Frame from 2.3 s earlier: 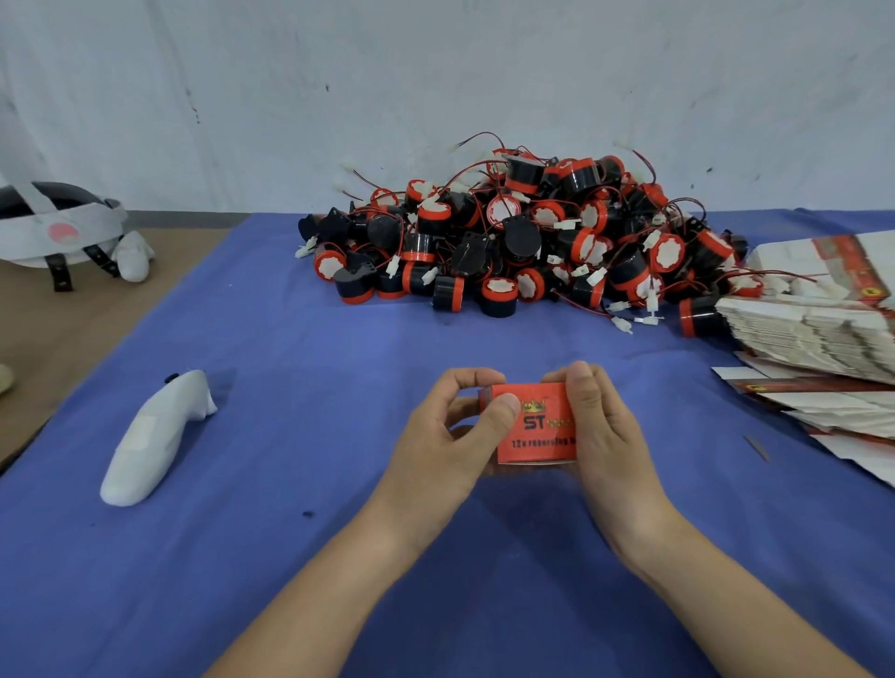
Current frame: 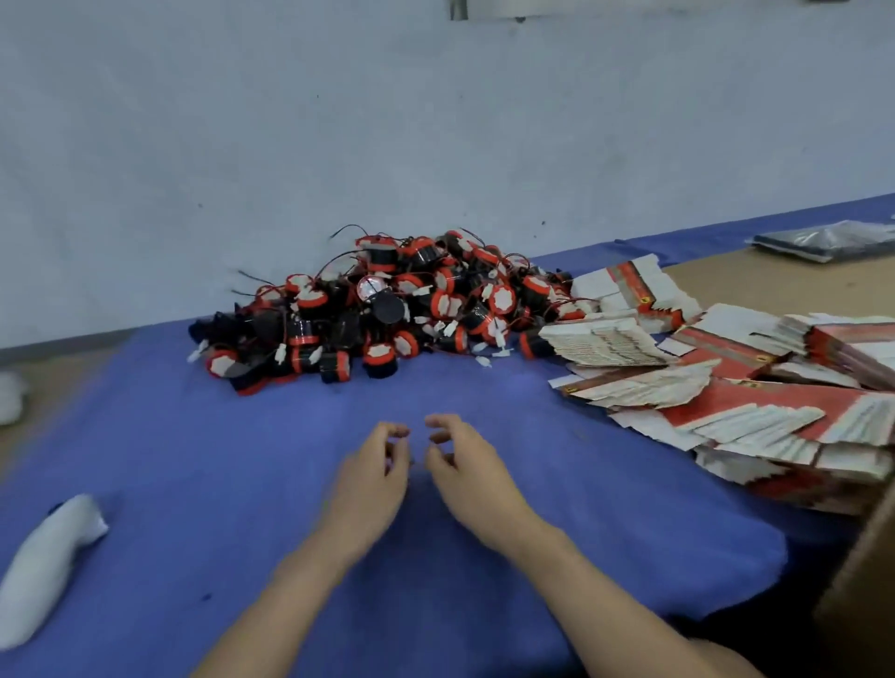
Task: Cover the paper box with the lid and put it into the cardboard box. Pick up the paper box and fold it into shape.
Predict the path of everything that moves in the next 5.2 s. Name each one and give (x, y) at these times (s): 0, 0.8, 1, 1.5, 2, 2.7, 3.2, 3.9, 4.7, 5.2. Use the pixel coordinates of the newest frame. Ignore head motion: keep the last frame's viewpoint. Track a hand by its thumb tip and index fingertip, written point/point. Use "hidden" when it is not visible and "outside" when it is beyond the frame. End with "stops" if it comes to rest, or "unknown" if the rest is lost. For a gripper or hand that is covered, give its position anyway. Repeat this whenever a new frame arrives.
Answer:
red and white folding paper box: hidden hidden hidden (612, 368) (592, 344) (360, 417) (383, 444) (368, 445) (360, 452) (362, 452)
left hand: (402, 442)/(414, 437) (405, 466)/(417, 456) (405, 466)/(416, 455) (404, 464)/(416, 453) (404, 463)/(416, 453) (382, 452)/(383, 414) (383, 438)/(390, 415) (384, 433)/(391, 403) (395, 436)/(403, 412) (396, 437)/(401, 408)
right hand: (431, 440)/(426, 417) (574, 411)/(594, 375) (591, 399)/(595, 385) (599, 376)/(594, 373) (591, 350)/(583, 343) (376, 459)/(351, 427) (417, 410)/(413, 377) (392, 414)/(394, 382) (388, 418)/(358, 409) (390, 425)/(363, 423)

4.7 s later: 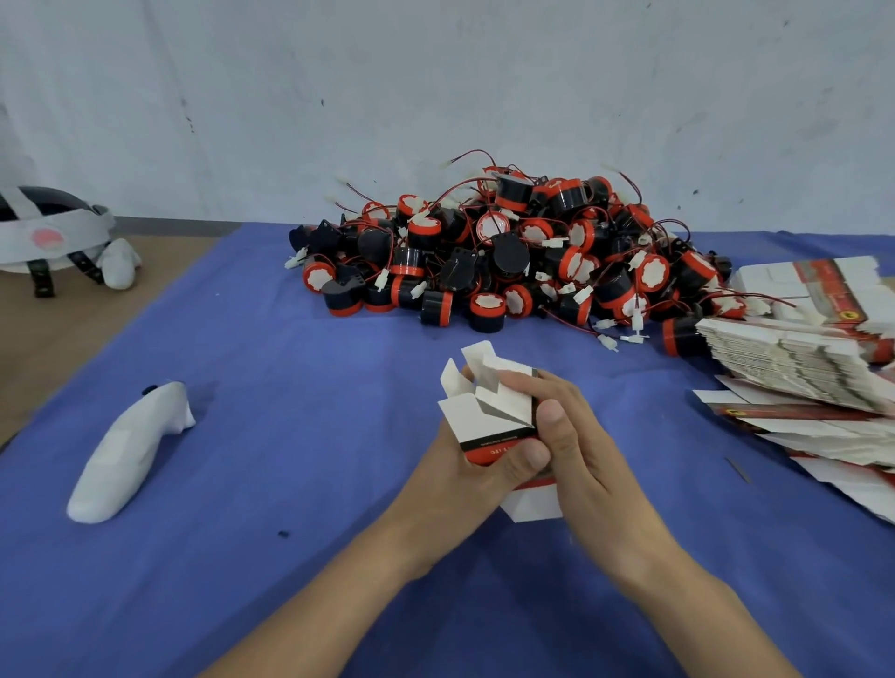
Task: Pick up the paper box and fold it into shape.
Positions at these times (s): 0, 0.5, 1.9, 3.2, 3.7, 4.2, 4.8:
red and white folding paper box: (496, 431) (503, 433) (510, 470) (531, 441) (557, 440) (545, 452) (537, 458)
left hand: (552, 425)/(554, 393) (557, 428)/(563, 389) (484, 443)/(492, 433) (530, 428)/(539, 366) (531, 394)/(552, 389) (549, 434)/(555, 404) (544, 444)/(548, 405)
right hand: (550, 400)/(500, 375) (556, 411)/(503, 393) (488, 513)/(496, 397) (531, 453)/(532, 398) (560, 440)/(555, 389) (540, 447)/(547, 382) (525, 462)/(534, 389)

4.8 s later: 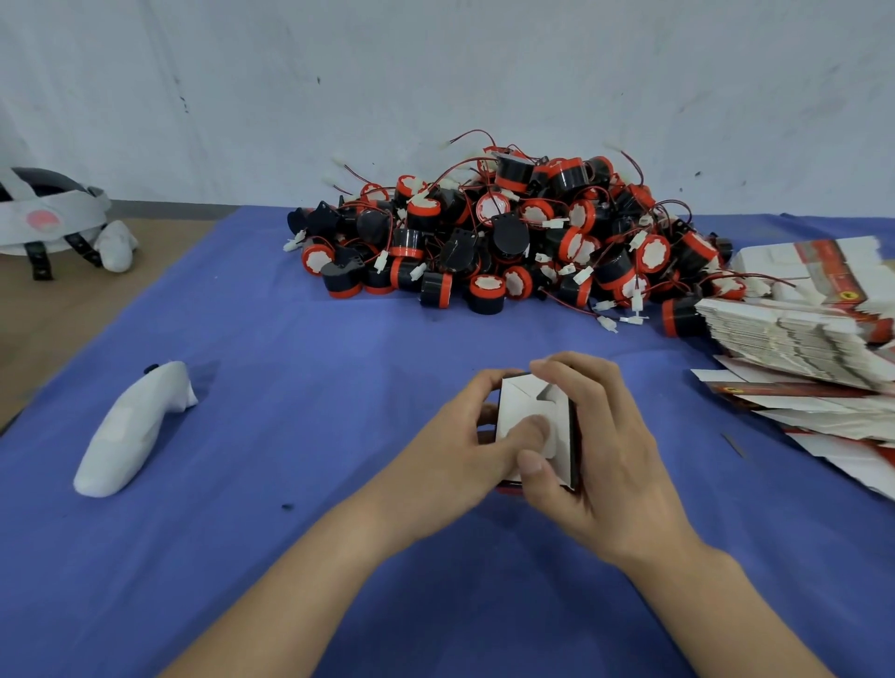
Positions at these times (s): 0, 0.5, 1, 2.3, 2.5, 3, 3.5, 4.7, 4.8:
red and white folding paper box: (536, 431) (529, 430) (534, 429) (501, 390) (504, 393) (504, 391) (503, 392) (498, 400) (498, 401)
left hand: (542, 418)/(547, 380) (543, 419)/(547, 376) (542, 415)/(550, 374) (507, 379)/(501, 334) (512, 385)/(507, 340) (516, 388)/(515, 341) (514, 389)/(511, 342) (504, 384)/(508, 341) (505, 386)/(508, 341)
right hand: (524, 433)/(533, 363) (523, 434)/(529, 367) (527, 429)/(533, 364) (532, 393)/(547, 320) (502, 416)/(532, 324) (496, 424)/(518, 338) (492, 425)/(517, 341) (534, 386)/(512, 352) (534, 385)/(513, 353)

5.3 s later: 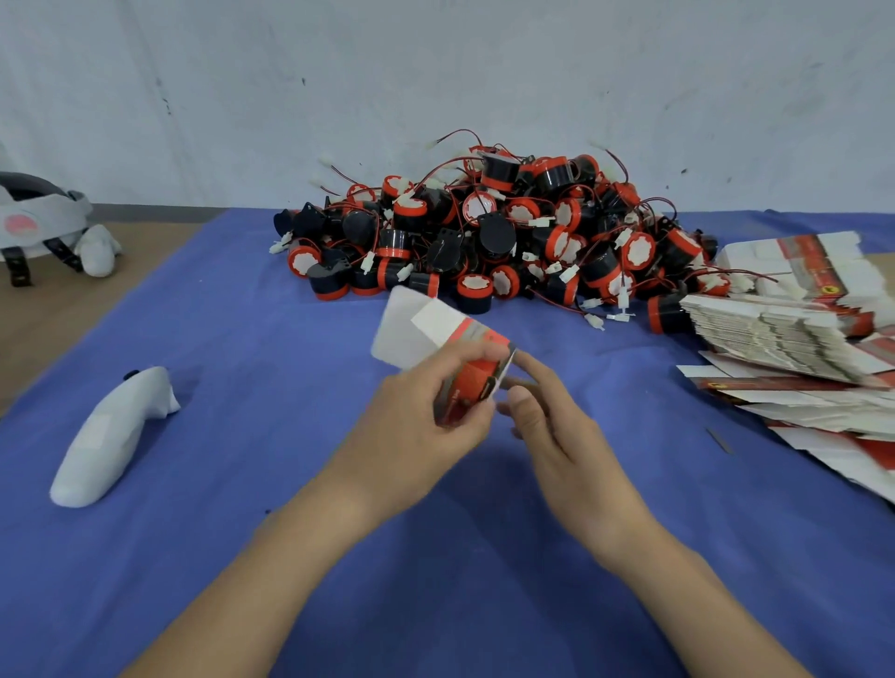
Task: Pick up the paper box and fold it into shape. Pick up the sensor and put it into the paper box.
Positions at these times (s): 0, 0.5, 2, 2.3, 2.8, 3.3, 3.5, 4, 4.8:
red and white folding paper box: (461, 366) (462, 400) (538, 401) (549, 404) (516, 400) (502, 339) stops
red and black wired sensor: (473, 291) (473, 291) (476, 285) (474, 274) (332, 309) (389, 328) (460, 365) (510, 404) (492, 405)
left hand: (488, 396)/(510, 350) (471, 439)/(515, 357) (498, 293)/(473, 274) (500, 281)/(473, 269) (312, 287)/(345, 291) (440, 352)/(377, 272) (494, 390)/(444, 300) (515, 424)/(484, 349) (437, 357)/(435, 355)
right hand: (523, 386)/(506, 344) (503, 391)/(498, 347) (548, 405)/(544, 370) (551, 408)/(556, 371) (514, 406)/(538, 345) (551, 359)/(558, 310) (516, 359)/(502, 312) (521, 408)/(503, 353) (504, 423)/(507, 357)

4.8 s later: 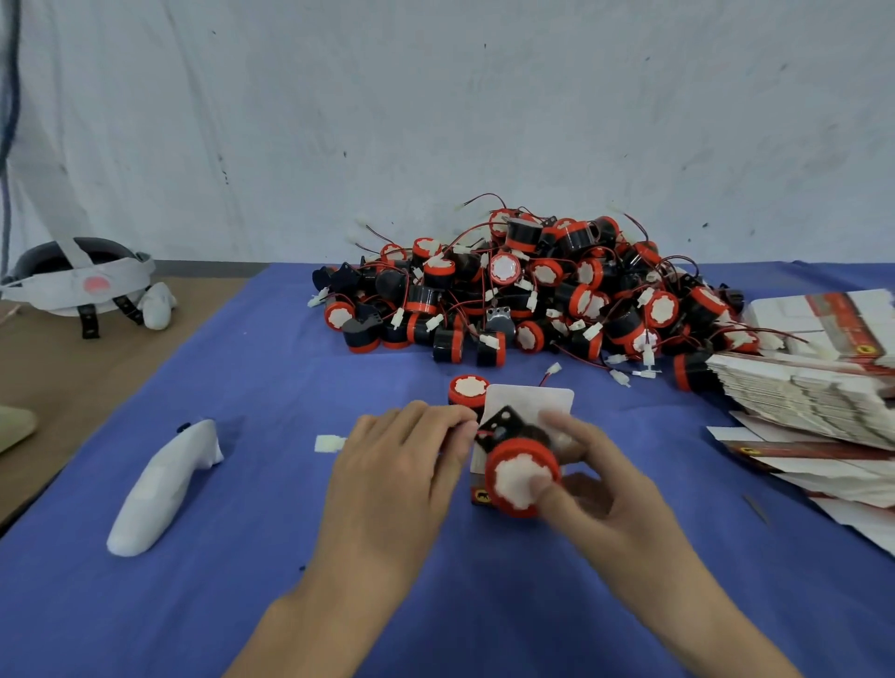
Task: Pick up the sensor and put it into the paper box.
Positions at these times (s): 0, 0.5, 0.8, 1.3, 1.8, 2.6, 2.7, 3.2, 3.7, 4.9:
red and white folding paper box: (529, 419) (529, 419) (529, 419) (529, 419) (529, 419) (529, 419) (529, 419) (529, 419) (539, 474) (506, 470)
red and black wired sensor: (519, 470) (502, 493) (508, 467) (526, 445) (517, 435) (521, 441) (516, 445) (502, 425) (507, 428) (507, 470)
left hand: (467, 425)/(464, 420) (495, 432)/(500, 432) (477, 424)/(486, 436) (522, 447)/(527, 408) (497, 435)/(511, 396) (530, 492)/(508, 383) (524, 483)/(512, 390) (507, 471)/(492, 398) (519, 478)/(497, 390) (479, 512)/(497, 437)
right hand: (531, 492)/(533, 424) (484, 515)/(495, 433) (499, 496)/(519, 427) (528, 491)/(554, 407) (523, 481)/(553, 405) (517, 497)/(554, 444) (510, 502)/(548, 451) (647, 411)/(658, 378) (533, 503)/(568, 401) (528, 507)/(520, 432)

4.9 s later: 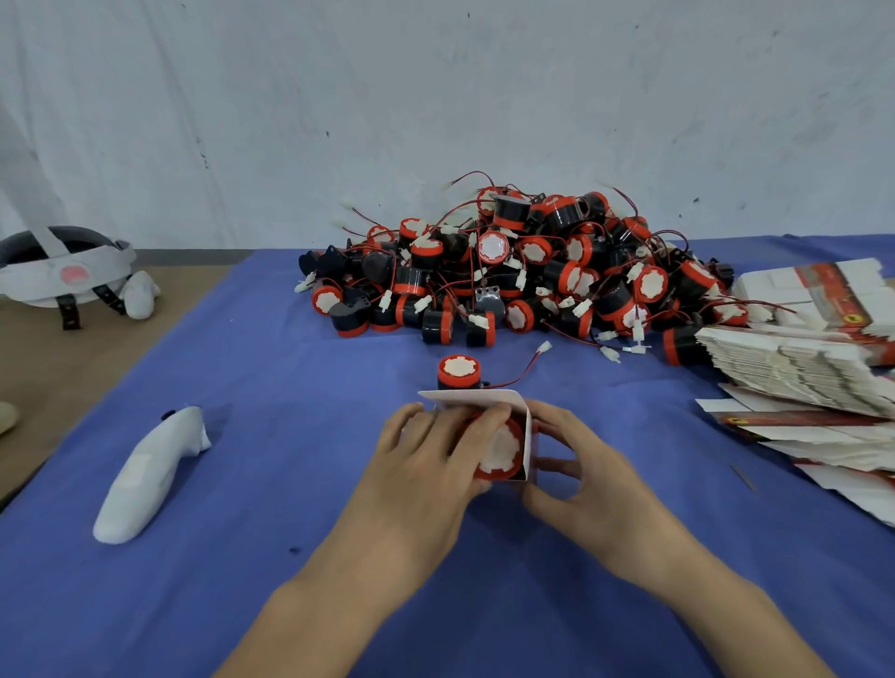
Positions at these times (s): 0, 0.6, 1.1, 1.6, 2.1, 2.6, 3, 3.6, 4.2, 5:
red and black wired sensor: (495, 446) (500, 450) (498, 450) (500, 449) (485, 449) (493, 450) (494, 448) (475, 453) (473, 462) (471, 461)
left hand: (469, 489)/(485, 414) (494, 481)/(477, 425) (476, 472)/(483, 423) (463, 456)/(481, 434) (444, 433)/(460, 421) (422, 495)/(454, 480) (444, 452)/(464, 444) (444, 428)/(462, 410) (484, 420)/(490, 401) (467, 426)/(467, 404)
right hand: (517, 482)/(507, 407) (519, 494)/(510, 425) (524, 492)/(503, 422) (508, 457)/(494, 414) (500, 443)/(493, 415) (500, 445)/(490, 418) (529, 426)/(544, 381) (458, 484)/(477, 458) (452, 484)/(464, 432) (454, 492)/(467, 435)

